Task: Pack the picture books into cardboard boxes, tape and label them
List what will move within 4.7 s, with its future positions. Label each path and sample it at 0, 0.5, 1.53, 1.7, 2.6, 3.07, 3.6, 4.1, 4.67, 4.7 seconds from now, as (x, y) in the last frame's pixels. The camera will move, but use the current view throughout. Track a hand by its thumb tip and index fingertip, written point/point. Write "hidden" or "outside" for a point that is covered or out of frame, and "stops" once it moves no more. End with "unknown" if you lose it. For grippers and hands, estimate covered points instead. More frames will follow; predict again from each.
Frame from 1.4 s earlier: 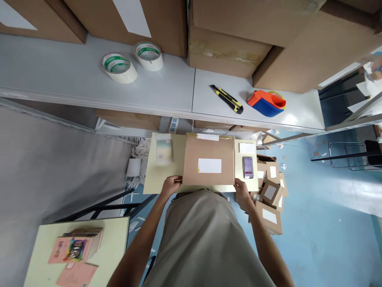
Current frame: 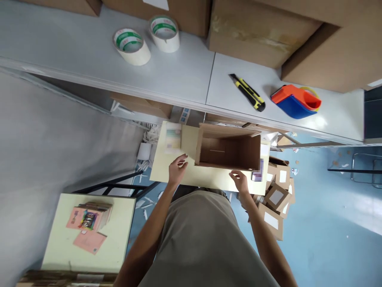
brown cardboard box with white labels: (229, 148) (229, 148) (229, 148) (229, 148) (225, 148) (220, 158) (218, 157) stops
thin pale picture book: (173, 140) (170, 134) (197, 143) (230, 146) (229, 162) (229, 162) hidden hidden hidden hidden
left hand: (186, 162)/(186, 155) (167, 148)/(166, 140) (180, 149)/(179, 146) (212, 148)/(210, 146) (204, 154)/(194, 141) (204, 177)/(201, 162) (200, 162)/(190, 142) (197, 156)/(197, 150) (194, 153)/(193, 153) (194, 153)/(193, 153)
right hand: (229, 171)/(230, 173) (171, 149)/(176, 144) (203, 155)/(206, 153) (238, 158)/(238, 152) (265, 162)/(257, 154) (247, 180)/(243, 168) (241, 165)/(245, 163) (243, 164)/(246, 154) (245, 162)/(241, 159) (244, 162)/(240, 159)

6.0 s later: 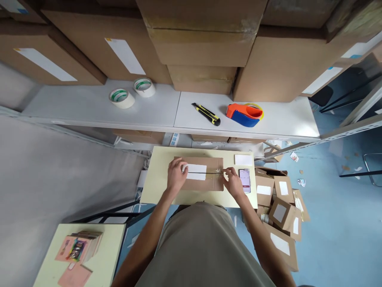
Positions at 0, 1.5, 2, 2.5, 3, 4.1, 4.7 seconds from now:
brown cardboard box with white labels: (199, 173) (199, 170) (207, 171) (207, 171) (207, 171) (202, 173) (201, 174)
orange and blue tape dispenser: (245, 114) (185, 176) (171, 186) (167, 184) (161, 174) (176, 174) (206, 174)
left hand: (186, 166)/(187, 165) (159, 177)/(173, 176) (151, 175)/(160, 176) (153, 173)/(160, 176) (171, 169)/(173, 172) (177, 176)/(180, 168) (180, 176)/(180, 166)
right hand: (223, 175)/(221, 172) (179, 185)/(190, 180) (164, 195)/(178, 189) (158, 187)/(174, 187) (148, 176)/(166, 177) (163, 177)/(180, 177) (197, 176)/(209, 173)

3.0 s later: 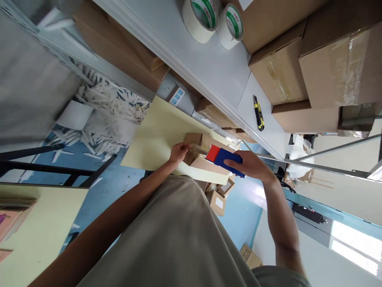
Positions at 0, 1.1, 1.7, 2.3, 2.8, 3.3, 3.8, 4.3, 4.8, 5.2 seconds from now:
brown cardboard box with white labels: (206, 153) (209, 154) (210, 156) (214, 156) stops
orange and blue tape dispenser: (226, 160) (227, 161) (222, 160) (232, 165) (241, 168) (235, 165) (234, 167) (271, 146) (272, 131) (272, 131)
left hand: (195, 144)/(192, 146) (196, 152)/(201, 146) (198, 153)/(198, 143) (201, 147)/(196, 144) (199, 146)/(194, 143) (200, 146)/(194, 143) (204, 148)/(199, 143) (269, 154)/(268, 154) (249, 151)/(248, 149) (205, 155)/(196, 150)
right hand: (223, 161)/(232, 165) (223, 162)/(235, 167) (220, 161)/(225, 160) (234, 168)/(235, 167) (242, 169)/(245, 171) (236, 169)/(237, 167) (234, 169)/(234, 169) (274, 153)/(272, 148) (269, 141)/(275, 132) (227, 164)/(229, 160)

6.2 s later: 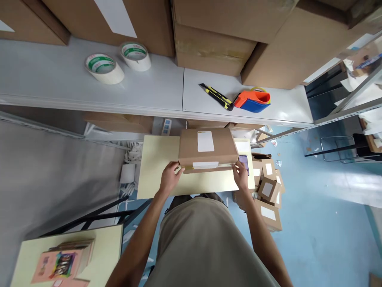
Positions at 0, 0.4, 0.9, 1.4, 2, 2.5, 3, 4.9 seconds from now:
brown cardboard box with white labels: (208, 149) (206, 163) (198, 161) stops
white label with yellow corner mark: (242, 146) (242, 146) (242, 146) (242, 146) (242, 146) (242, 146) (242, 144) (258, 142)
left hand: (183, 168)/(183, 166) (176, 180)/(181, 177) (176, 161)/(177, 161) (233, 157)/(233, 157) (233, 150)/(233, 148) (233, 152)/(233, 148) (233, 152)/(231, 148) (247, 150)/(248, 143)
right hand: (233, 164)/(231, 165) (225, 180)/(224, 182) (241, 172)/(239, 172) (255, 160)/(251, 161) (248, 147)/(246, 147) (248, 148)/(246, 147) (248, 144)/(247, 148) (257, 143)/(254, 148)

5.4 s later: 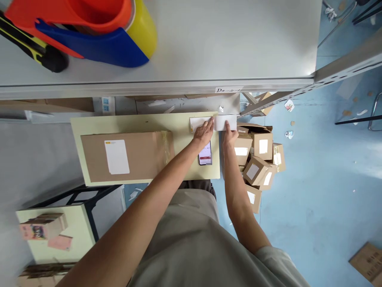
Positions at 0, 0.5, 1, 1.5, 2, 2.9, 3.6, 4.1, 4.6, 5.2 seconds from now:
white label with yellow corner mark: (226, 123) (227, 137) (186, 162) (107, 184) outside outside outside outside outside (21, 197)
label backing paper: hidden hidden hidden hidden hidden hidden hidden (38, 173) outside hidden
left hand: (209, 133)/(216, 122) (211, 142)/(213, 137) (175, 185)/(176, 184) (88, 214)/(105, 207) outside outside outside (34, 175)/(41, 174) outside (42, 192)/(56, 181)
right hand: (229, 121)/(226, 123) (232, 135)/(227, 135) (196, 157)/(197, 147) (121, 177)/(141, 156) (2, 211)/(53, 183) outside outside outside outside (1, 211)/(38, 199)

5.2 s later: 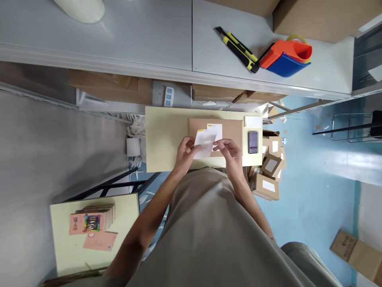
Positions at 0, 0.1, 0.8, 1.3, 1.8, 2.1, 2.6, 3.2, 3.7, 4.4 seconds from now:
white label with yellow corner mark: (205, 143) (207, 142) (219, 145) (214, 136) stops
left hand: (202, 144)/(195, 142) (203, 143)/(198, 142) (215, 144)/(210, 149) (208, 134)/(207, 137) (207, 134)/(206, 137) (207, 133)/(207, 137) (207, 134)/(207, 137) (207, 135)/(207, 137) (207, 139)/(206, 138) (207, 141)/(208, 139)
right hand: (219, 142)/(217, 144) (221, 141)/(221, 144) (227, 144)/(226, 148) (221, 133)/(221, 138) (222, 134)/(220, 137) (221, 135)/(220, 137) (217, 136)/(217, 138) (213, 139)/(214, 139) (207, 130)/(208, 129) (209, 140)/(210, 141)

